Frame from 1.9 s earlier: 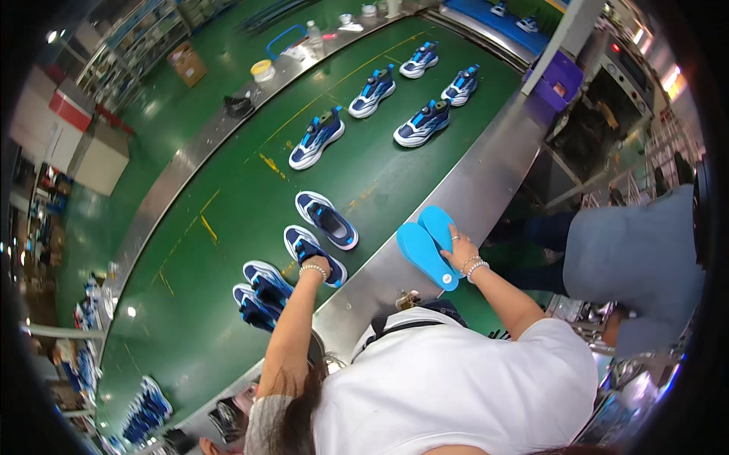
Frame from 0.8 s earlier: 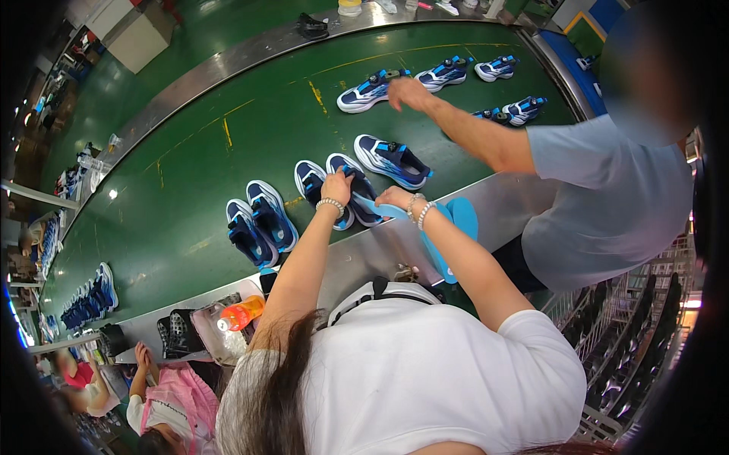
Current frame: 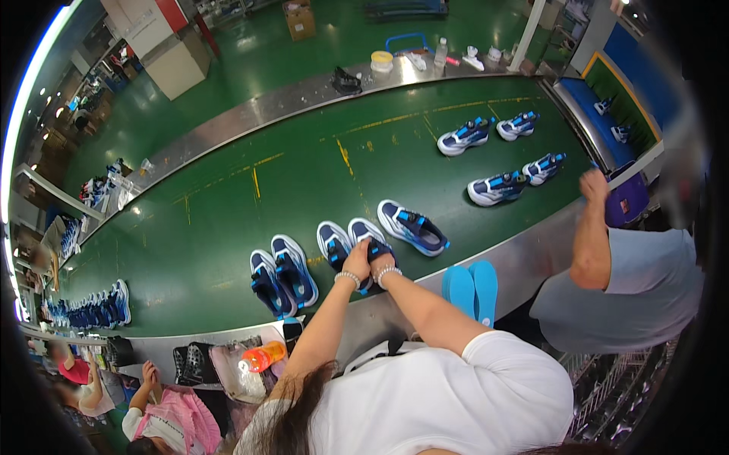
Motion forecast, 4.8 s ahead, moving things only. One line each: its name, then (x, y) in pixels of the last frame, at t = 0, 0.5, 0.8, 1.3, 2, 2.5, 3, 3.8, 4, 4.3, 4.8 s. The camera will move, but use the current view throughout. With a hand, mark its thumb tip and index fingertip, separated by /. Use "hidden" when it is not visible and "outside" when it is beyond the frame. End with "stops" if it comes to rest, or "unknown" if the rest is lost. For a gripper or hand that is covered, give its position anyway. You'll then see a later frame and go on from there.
navy and white sneaker: (412, 227) (412, 227) (412, 227) (412, 227) (412, 227) (407, 226) (405, 232) (401, 237) (395, 239) (407, 235) (400, 238)
light blue insole: (458, 291) (458, 291) (458, 291) (458, 291) (474, 289) (452, 234) (439, 242) hidden hidden hidden hidden
left hand: (364, 259)/(369, 238) (375, 259)/(368, 243) (385, 260)/(379, 264) (387, 280)/(383, 278) (377, 266)/(371, 264) (408, 218)/(398, 213) (401, 222)/(393, 233) (397, 237)/(394, 238) (392, 238)/(388, 238) (399, 244)/(393, 236) (408, 258)/(400, 253)
right hand: (366, 258)/(367, 249) (387, 280)/(388, 270) (390, 290)/(390, 280) (420, 293)/(422, 284) (471, 307)/(485, 285) (462, 249)/(464, 243) (444, 254)/(444, 251) (391, 239)/(390, 241) (389, 236)/(389, 236) (405, 258)/(403, 249) (421, 276)/(423, 267)

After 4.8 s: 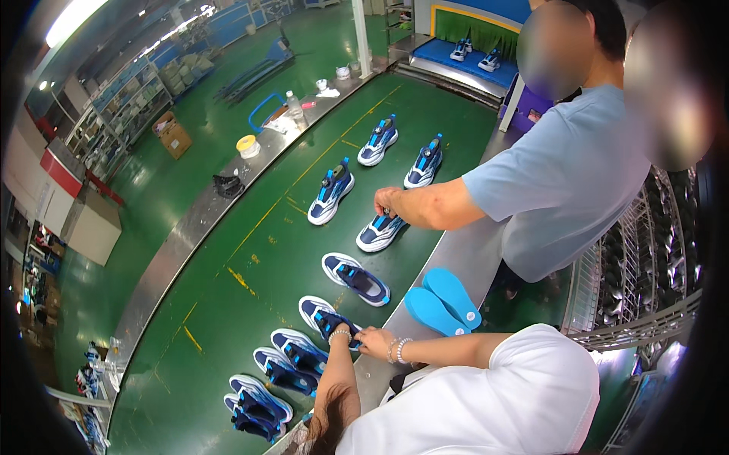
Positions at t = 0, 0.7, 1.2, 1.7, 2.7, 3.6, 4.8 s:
navy and white sneaker: (355, 279) (355, 279) (352, 285) (353, 294) (349, 290) (359, 288) (340, 305)
light blue insole: (452, 297) (452, 297) (453, 279) (396, 296) hidden hidden hidden
left hand: (351, 328)/(343, 327) (348, 338)/(344, 336) (358, 285)/(338, 276) (348, 283)/(347, 291) (352, 303)/(343, 290) (362, 306)/(357, 309) (313, 309)/(316, 303)
right hand: (361, 348)/(359, 339) (444, 296)/(446, 272) (459, 295)/(463, 266) (388, 295)/(392, 298) (354, 295)/(356, 294) (379, 318)/(377, 311) (472, 334)/(472, 335)

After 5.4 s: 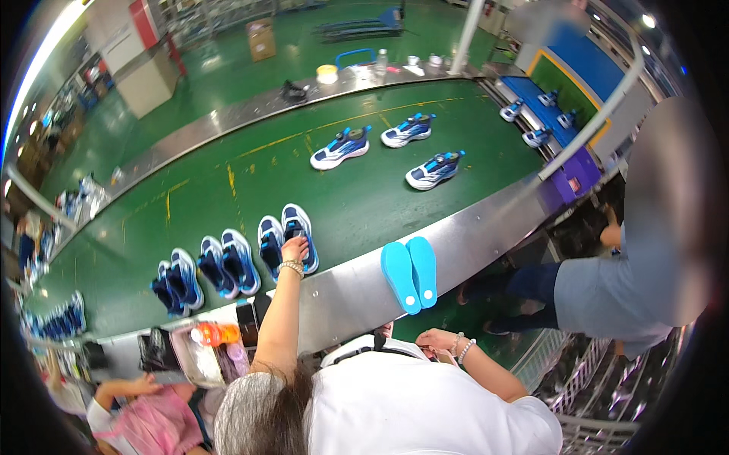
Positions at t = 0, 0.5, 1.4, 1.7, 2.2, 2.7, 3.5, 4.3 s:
navy and white sneaker: (300, 237) (286, 243) stops
light blue insole: (400, 276) (400, 276) (400, 276) (400, 276) (400, 276) (400, 276) (400, 276) (415, 257)
keys with cream tag: hidden (425, 341) (394, 345) (410, 346) (417, 341) (408, 338) (357, 299) (372, 283)
left hand: (296, 236)/(300, 235) (165, 338)/(168, 337) (189, 360)/(187, 361) (171, 353)/(170, 352) (161, 345)/(162, 344) (159, 345)/(160, 343) (200, 318)/(200, 315) (317, 240)/(309, 231)
right hand: (416, 342)/(418, 351) (408, 338)/(411, 341) (384, 335)/(388, 340) (389, 343)/(399, 348) (387, 336)/(400, 340) (391, 330)/(400, 334) (347, 272)/(348, 278) (410, 276)/(421, 253)

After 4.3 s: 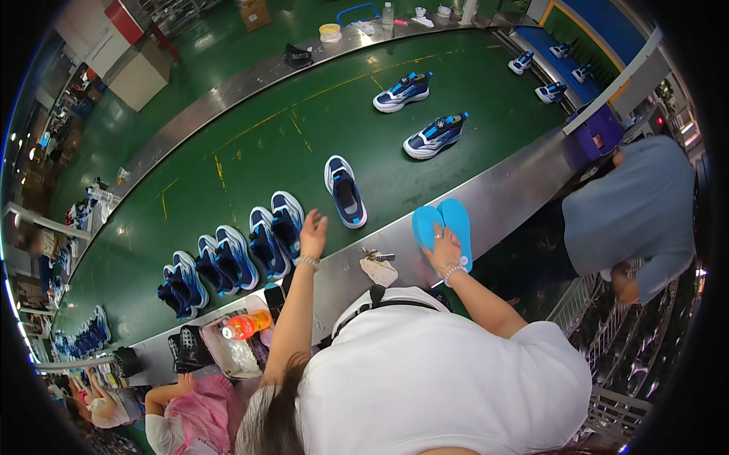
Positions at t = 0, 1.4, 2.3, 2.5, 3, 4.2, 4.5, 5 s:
light blue insole: (431, 232) (367, 207) hidden hidden hidden hidden hidden hidden
left hand: (325, 220)/(316, 211) (342, 196)/(338, 198) (340, 200)/(336, 208) (329, 201)/(324, 208) (324, 195)/(330, 195) (230, 300)/(229, 306) (234, 345)/(227, 348) (355, 207)/(353, 204)
right hand: (426, 250)/(436, 225) (378, 217)/(379, 217) (339, 205)/(341, 208) (347, 216)/(344, 207) (360, 236)/(356, 231) (390, 221)/(386, 213) (423, 192)/(420, 185) (369, 239)/(367, 225)

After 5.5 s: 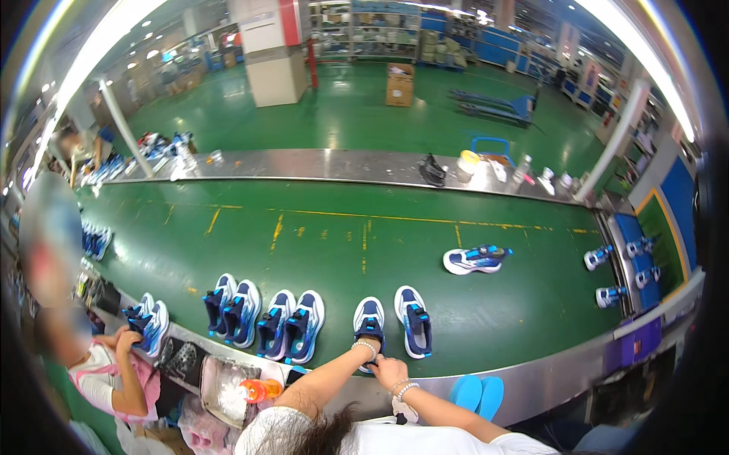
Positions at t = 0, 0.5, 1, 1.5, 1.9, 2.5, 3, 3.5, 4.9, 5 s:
navy and white sneaker: (368, 330) (371, 336) (382, 332) stops
navy and white sneaker: (413, 322) (413, 322) (413, 322) (419, 339) (414, 337) (408, 333) (408, 335) stops
navy and white sneaker: hidden hidden (485, 320) (485, 320) (485, 320) (485, 320) (485, 320) (481, 318) (460, 330) (457, 329)
light blue insole: (490, 397) (490, 397) (502, 400) (527, 397) (464, 378) hidden hidden hidden hidden hidden
light blue insole: (465, 394) (465, 394) (465, 394) (465, 394) (465, 394) (465, 394) (465, 394) (465, 394) (502, 393) (506, 384)
left hand: (379, 341)/(377, 335) (385, 351)/(383, 342) (386, 349)/(385, 343) (425, 366)/(422, 355) (414, 322)/(405, 327) (406, 329)/(409, 329) (401, 328)/(398, 327) (404, 357)/(398, 348) (453, 338)/(450, 317) (458, 333)/(453, 314)
right hand: (369, 367)/(380, 364) (480, 383)/(484, 382) (481, 411)/(510, 396) (496, 407)/(515, 396) (436, 365)/(435, 364) (404, 340)/(404, 343) (400, 348)/(402, 344) (487, 344)/(501, 327) (481, 409)/(500, 391) (484, 402)/(497, 386)

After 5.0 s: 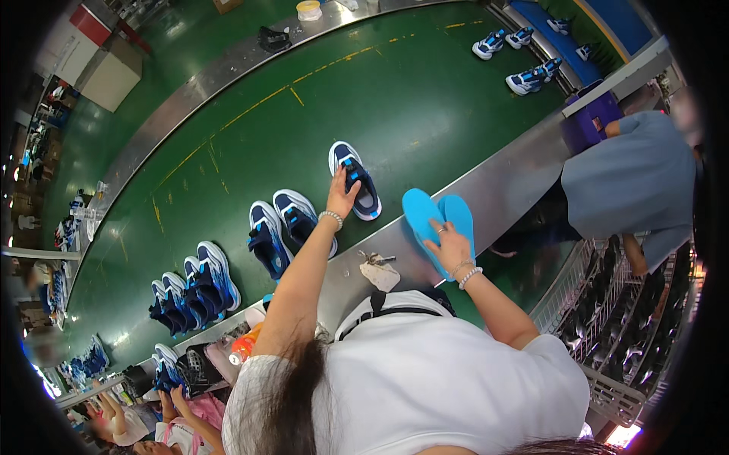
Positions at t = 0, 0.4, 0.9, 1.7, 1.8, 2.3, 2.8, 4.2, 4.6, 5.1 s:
navy and white sneaker: (355, 180) (354, 190) (339, 191) (341, 194) (346, 194) (337, 201) (342, 201) (336, 193) stops
navy and white sneaker: (334, 104) (334, 104) (334, 104) (334, 104) (334, 104) (334, 104) (439, 132) (372, 182) (374, 184) (367, 180)
light blue insole: (426, 225) (381, 212) hidden hidden hidden hidden hidden hidden hidden hidden
light blue insole: (459, 222) (459, 222) (459, 222) (459, 222) (459, 222) (459, 222) (459, 222) (422, 195) (397, 193) hidden
left hand: (358, 184)/(343, 167) (350, 180)/(344, 191) (340, 210)/(334, 192) (344, 214)/(336, 206) (354, 211)/(351, 200) (347, 202)/(336, 192) (356, 222)/(346, 218) (370, 174)/(357, 170) (366, 168)/(360, 177) (363, 192)/(358, 179)
right hand: (428, 245)/(433, 222) (392, 225)/(394, 218) (348, 204)/(352, 207) (359, 211)/(353, 209) (378, 211)/(372, 211) (458, 149)/(471, 131) (425, 164)/(431, 154) (427, 203)/(423, 198) (392, 191)/(396, 191) (376, 191)/(379, 195)

